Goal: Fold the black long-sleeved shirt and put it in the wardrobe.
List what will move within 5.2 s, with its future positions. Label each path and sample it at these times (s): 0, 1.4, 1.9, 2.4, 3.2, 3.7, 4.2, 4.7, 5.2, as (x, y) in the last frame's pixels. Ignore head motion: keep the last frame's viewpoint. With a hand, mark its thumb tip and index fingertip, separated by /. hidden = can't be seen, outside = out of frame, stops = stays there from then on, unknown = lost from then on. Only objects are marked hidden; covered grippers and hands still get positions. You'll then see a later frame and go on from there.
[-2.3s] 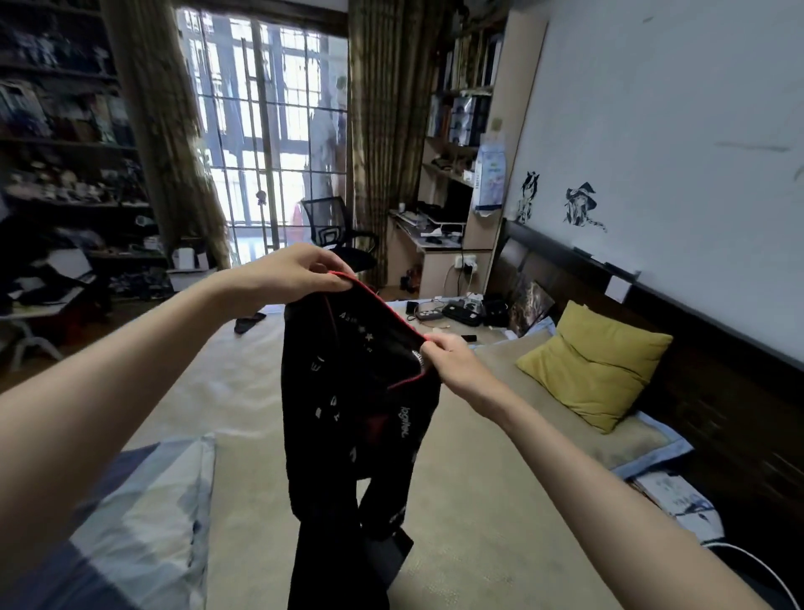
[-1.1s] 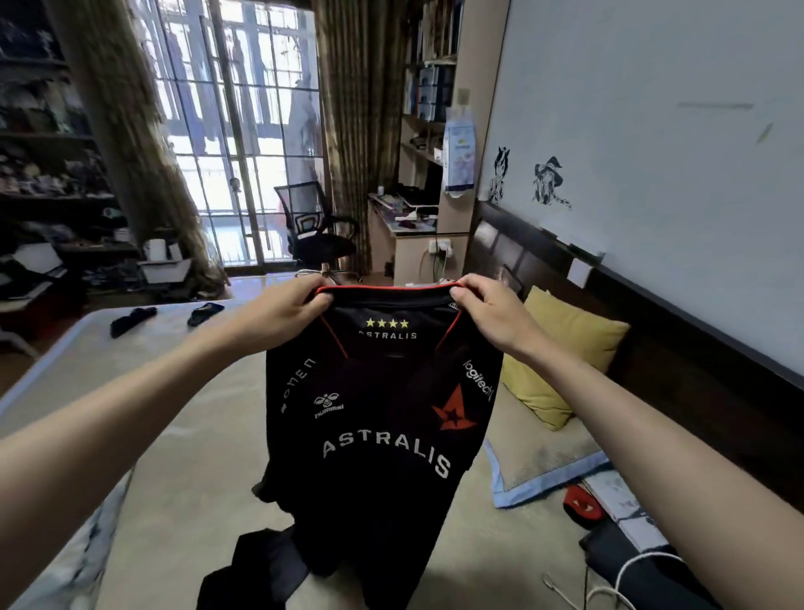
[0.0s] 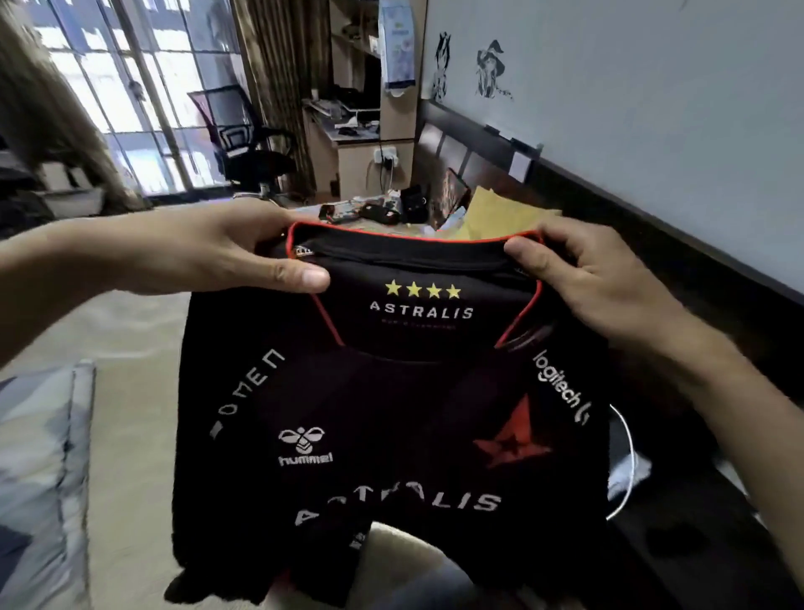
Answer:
black Astralis jersey with white lettering: (389, 421) (353, 424) (352, 418) (350, 422) (358, 427) (363, 439) (348, 444) (354, 441) (360, 438)
left hand: (326, 281)/(352, 264) (314, 353)/(307, 364) (299, 362)/(292, 355) (401, 392)/(392, 375) (403, 391)/(395, 376) (276, 410)/(268, 406) (275, 396)/(276, 399) (313, 405)/(297, 399) (277, 395)/(277, 396)
right hand: (506, 244)/(507, 267) (363, 337)/(371, 344) (379, 349)/(391, 355) (433, 366)/(438, 369) (464, 370)/(477, 361) (333, 394)/(332, 385) (303, 403)/(307, 395) (318, 389)/(318, 392) (309, 386)/(314, 397)

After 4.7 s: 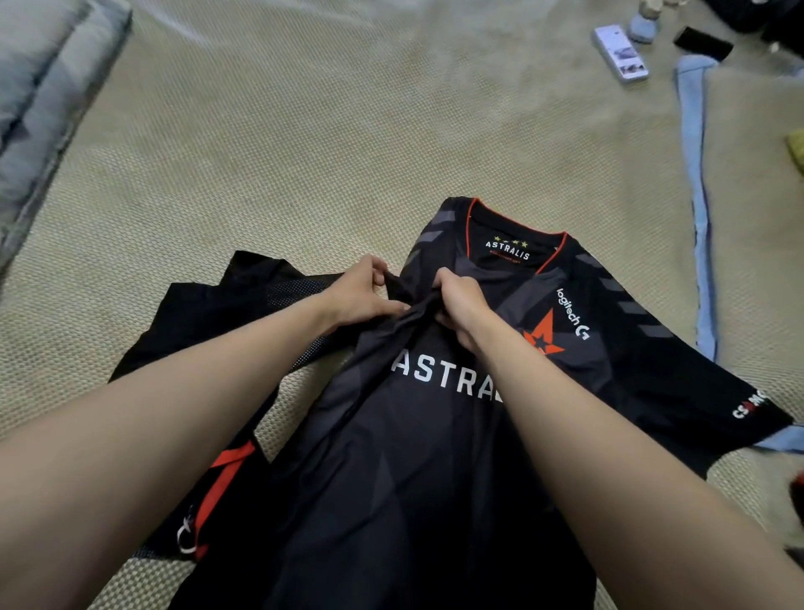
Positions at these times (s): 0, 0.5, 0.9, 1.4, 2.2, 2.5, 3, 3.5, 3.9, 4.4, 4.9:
black Astralis jersey with white lettering: (440, 421) (453, 422) (448, 424) (427, 417) (441, 433) (497, 441) (504, 437) (517, 432) (537, 423) stops
left hand: (408, 308)/(388, 275) (356, 252)/(356, 254) (383, 323)/(382, 321) (232, 244)/(233, 230) (364, 295)/(400, 225) (457, 239)/(474, 229) (547, 299)/(571, 272) (527, 284)/(537, 276) (599, 249)/(594, 239) (552, 242)/(549, 239) (576, 242)/(582, 228)
right hand: (433, 283)/(429, 289) (421, 268)/(418, 292) (450, 286)/(450, 293) (393, 269)/(397, 283) (373, 262)/(366, 260) (571, 323)/(564, 323) (606, 394)/(638, 393) (663, 403)/(644, 404) (760, 387)/(726, 387) (749, 406)/(741, 401) (756, 423)/(750, 437)

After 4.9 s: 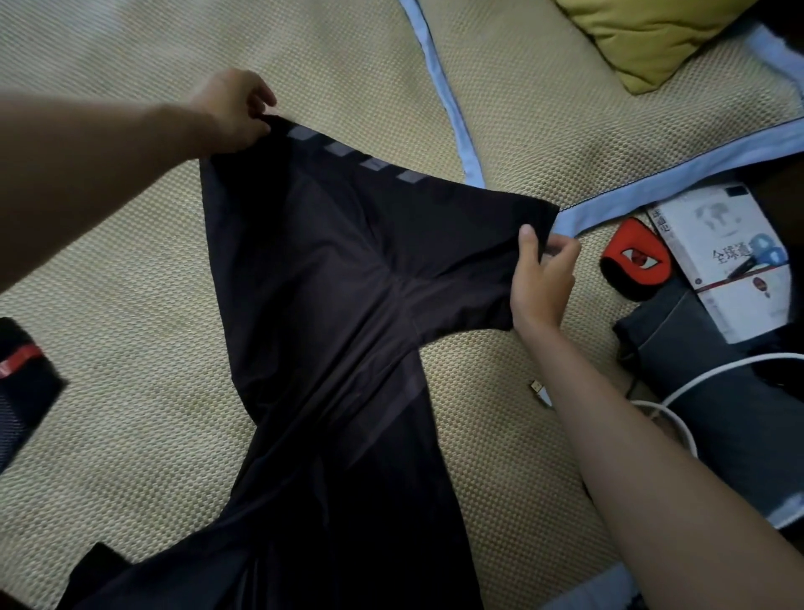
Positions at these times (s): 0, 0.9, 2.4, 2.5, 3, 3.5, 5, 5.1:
black Astralis jersey with white lettering: (339, 352) (334, 447) (343, 464) (339, 471) (329, 494) (326, 487) (356, 453) (351, 461)
left hand: (265, 128)/(269, 107) (237, 586)/(215, 553) outside outside outside outside (421, 411)/(420, 396) (423, 402)/(423, 389)
right hand: (529, 228)/(538, 242) (352, 505)/(353, 515) outside outside outside outside outside outside

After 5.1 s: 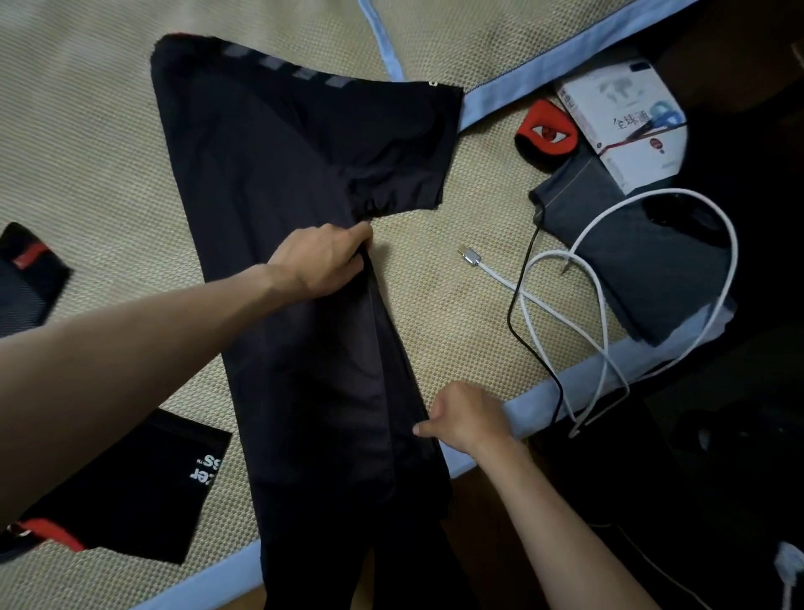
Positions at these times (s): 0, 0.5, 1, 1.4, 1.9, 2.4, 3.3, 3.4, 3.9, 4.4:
black Astralis jersey with white lettering: (301, 302) (303, 264) (296, 230) (284, 231) (290, 243) (261, 178) (285, 306) (284, 308) (291, 312) (288, 316)
left hand: (357, 254)/(357, 245) (315, 159)/(298, 117) (319, 137)/(310, 101) (335, 146)/(323, 112) (161, 110)/(149, 116) outside (225, 417)/(244, 360) (235, 401)/(249, 374) (214, 399)/(230, 386) (205, 385)/(219, 362)
right hand: (412, 428)/(442, 435) (385, 178)/(383, 201) (395, 130)/(409, 128) (325, 130)/(325, 87) (342, 121)/(349, 136) (249, 16)/outside (325, 238)/(322, 229) (323, 222)/(323, 216) (365, 307)/(385, 286) (360, 258)/(395, 243)

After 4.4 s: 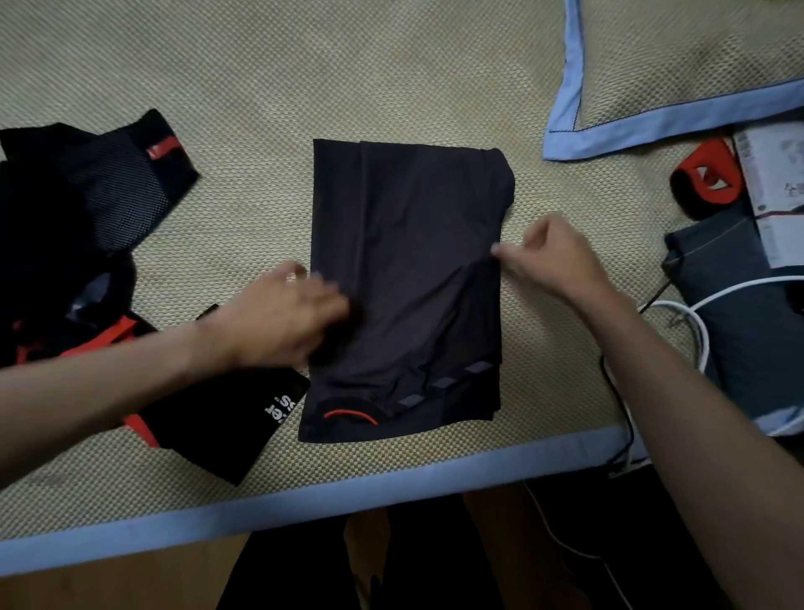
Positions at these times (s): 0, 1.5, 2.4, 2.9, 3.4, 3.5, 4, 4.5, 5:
black Astralis jersey with white lettering: (404, 289) (407, 369) hidden hidden hidden hidden hidden hidden hidden
left hand: (316, 335)/(329, 314) (397, 340)/(373, 291) unknown
right hand: (490, 252)/(526, 247) (422, 327)/(450, 294) unknown

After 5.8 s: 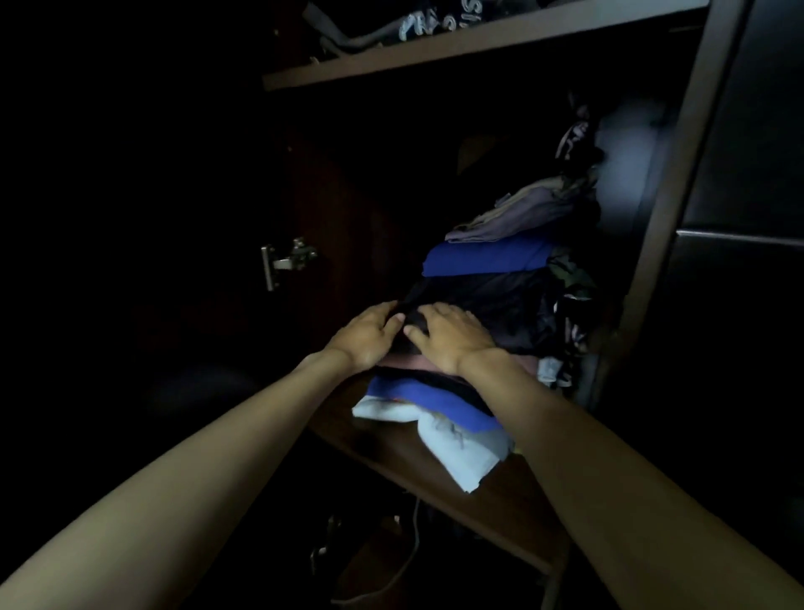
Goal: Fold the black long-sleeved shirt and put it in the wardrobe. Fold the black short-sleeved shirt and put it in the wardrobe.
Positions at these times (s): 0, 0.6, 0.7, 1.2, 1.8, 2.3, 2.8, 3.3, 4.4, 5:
left hand: (401, 314)/(394, 302) outside outside unknown
right hand: (408, 324)/(424, 309) outside outside unknown

